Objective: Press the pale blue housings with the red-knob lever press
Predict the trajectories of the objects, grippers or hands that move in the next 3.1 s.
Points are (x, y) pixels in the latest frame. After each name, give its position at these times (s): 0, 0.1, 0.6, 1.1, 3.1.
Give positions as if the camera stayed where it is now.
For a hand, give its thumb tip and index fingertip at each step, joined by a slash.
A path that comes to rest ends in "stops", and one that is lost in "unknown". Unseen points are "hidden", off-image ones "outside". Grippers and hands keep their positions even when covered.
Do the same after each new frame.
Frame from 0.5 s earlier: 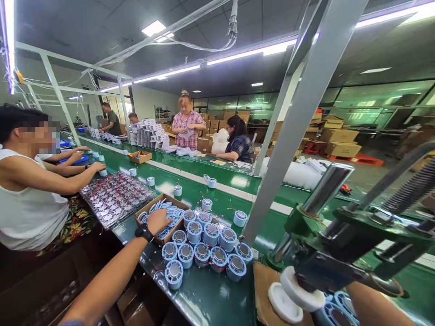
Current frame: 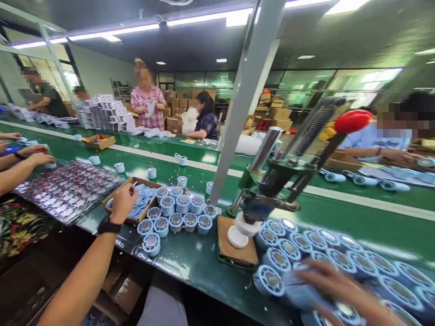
red-knob press lever: (329, 150) (329, 150) (329, 150) (329, 150) (343, 164)
pale blue housing: (303, 288) (242, 302) (235, 287) (225, 279) (242, 234)
pale blue slotted ring: (138, 188) (169, 227) (203, 248) (224, 274) (243, 228)
left hand: (143, 195)/(142, 196) (169, 225)/(171, 224) (203, 258)/(199, 240) (221, 286)/(226, 254) (239, 246)/(236, 219)
right hand: (293, 311)/(275, 284) (257, 324)/(233, 294) (229, 288)/(227, 273) (220, 281)/(232, 260) (380, 157)/(392, 124)

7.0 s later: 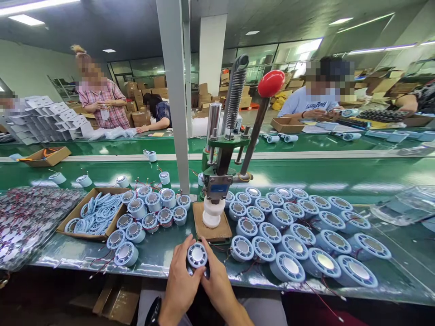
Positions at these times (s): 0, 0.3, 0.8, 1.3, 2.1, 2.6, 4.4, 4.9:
red-knob press lever: (260, 115) (260, 115) (260, 115) (257, 121) (278, 146) hidden (260, 118) (260, 118)
pale blue housing: (197, 258) (197, 259) (195, 259) (196, 219) (211, 215) (208, 218) hidden hidden
pale blue slotted ring: (197, 254) (197, 255) (195, 256) (196, 215) (212, 210) (210, 213) hidden hidden
left hand: (196, 268)/(193, 237) (195, 268)/(192, 238) (195, 267)/(190, 238) (202, 225)/(198, 209) (218, 221)/(211, 200) (214, 228)/(205, 203) (182, 253)/(183, 236) (180, 257)/(183, 236)
right hand: (203, 268)/(200, 239) (203, 268)/(201, 238) (204, 271)/(198, 240) (260, 103)/(273, 68) (290, 85)/(266, 93) unknown

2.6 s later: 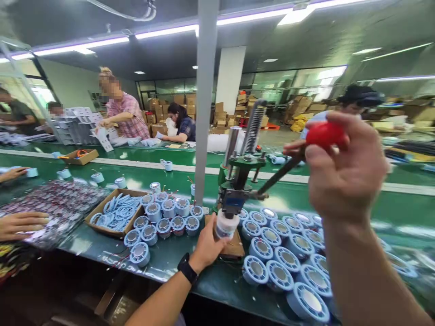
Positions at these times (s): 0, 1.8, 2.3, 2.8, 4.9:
pale blue housing: hidden hidden (254, 285) (209, 267) (225, 230)
pale blue slotted ring: hidden (194, 255) (193, 257) (208, 263) (225, 226)
left hand: (228, 242)/(220, 215) (193, 263)/(195, 245) (191, 266)/(195, 245) (203, 273)/(204, 244) (223, 246)/(215, 217)

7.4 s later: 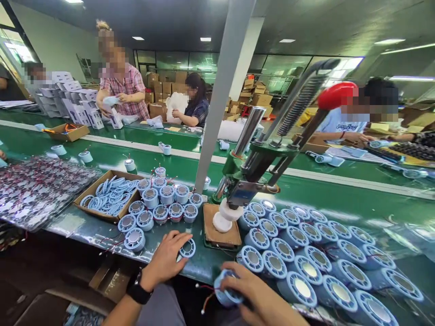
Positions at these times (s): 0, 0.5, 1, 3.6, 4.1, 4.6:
pale blue housing: (228, 287) (202, 257) (202, 257) (229, 278) (396, 318) (248, 309)
pale blue slotted ring: (187, 247) (202, 252) (202, 252) (228, 268) (401, 309) (236, 297)
left hand: (182, 258)/(193, 236) (198, 264)/(201, 235) (201, 265)/(202, 237) (108, 193)/(105, 194) unknown
right hand: (252, 309)/(220, 296) (202, 263)/(205, 240) (200, 261)/(202, 241) (219, 281)/(261, 250) (365, 300)/outside (225, 317)/(268, 267)

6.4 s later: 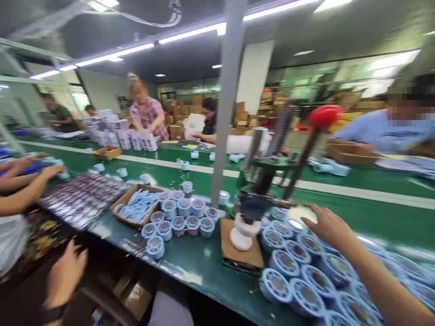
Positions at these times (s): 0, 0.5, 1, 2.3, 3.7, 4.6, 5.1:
red-knob press lever: (306, 149) (306, 149) (306, 149) (306, 149) (345, 199) (310, 147) (310, 147)
pale blue housing: (301, 219) hidden hidden (215, 277) (239, 231) outside hidden
pale blue slotted ring: hidden hidden (186, 251) (215, 272) (241, 226) outside hidden

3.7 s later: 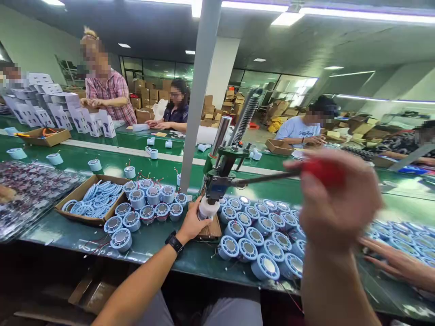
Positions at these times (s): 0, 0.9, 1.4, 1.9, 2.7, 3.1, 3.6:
red-knob press lever: (282, 176) (263, 136) stops
pale blue housing: (207, 211) (379, 283) hidden hidden hidden hidden hidden
pale blue housing: hidden hidden hidden hidden (200, 255) (193, 253) (190, 252)
pale blue slotted ring: (208, 206) (383, 277) hidden hidden hidden hidden hidden
pale blue slotted ring: hidden hidden hidden (166, 236) (176, 240) (193, 249) (190, 248)
right hand: (288, 176)/(291, 162) (356, 263)/(383, 269) (276, 196)/(281, 191) (241, 171)/(246, 170) (202, 264)/(196, 244) (194, 262)/(196, 240) (198, 264)/(192, 240)

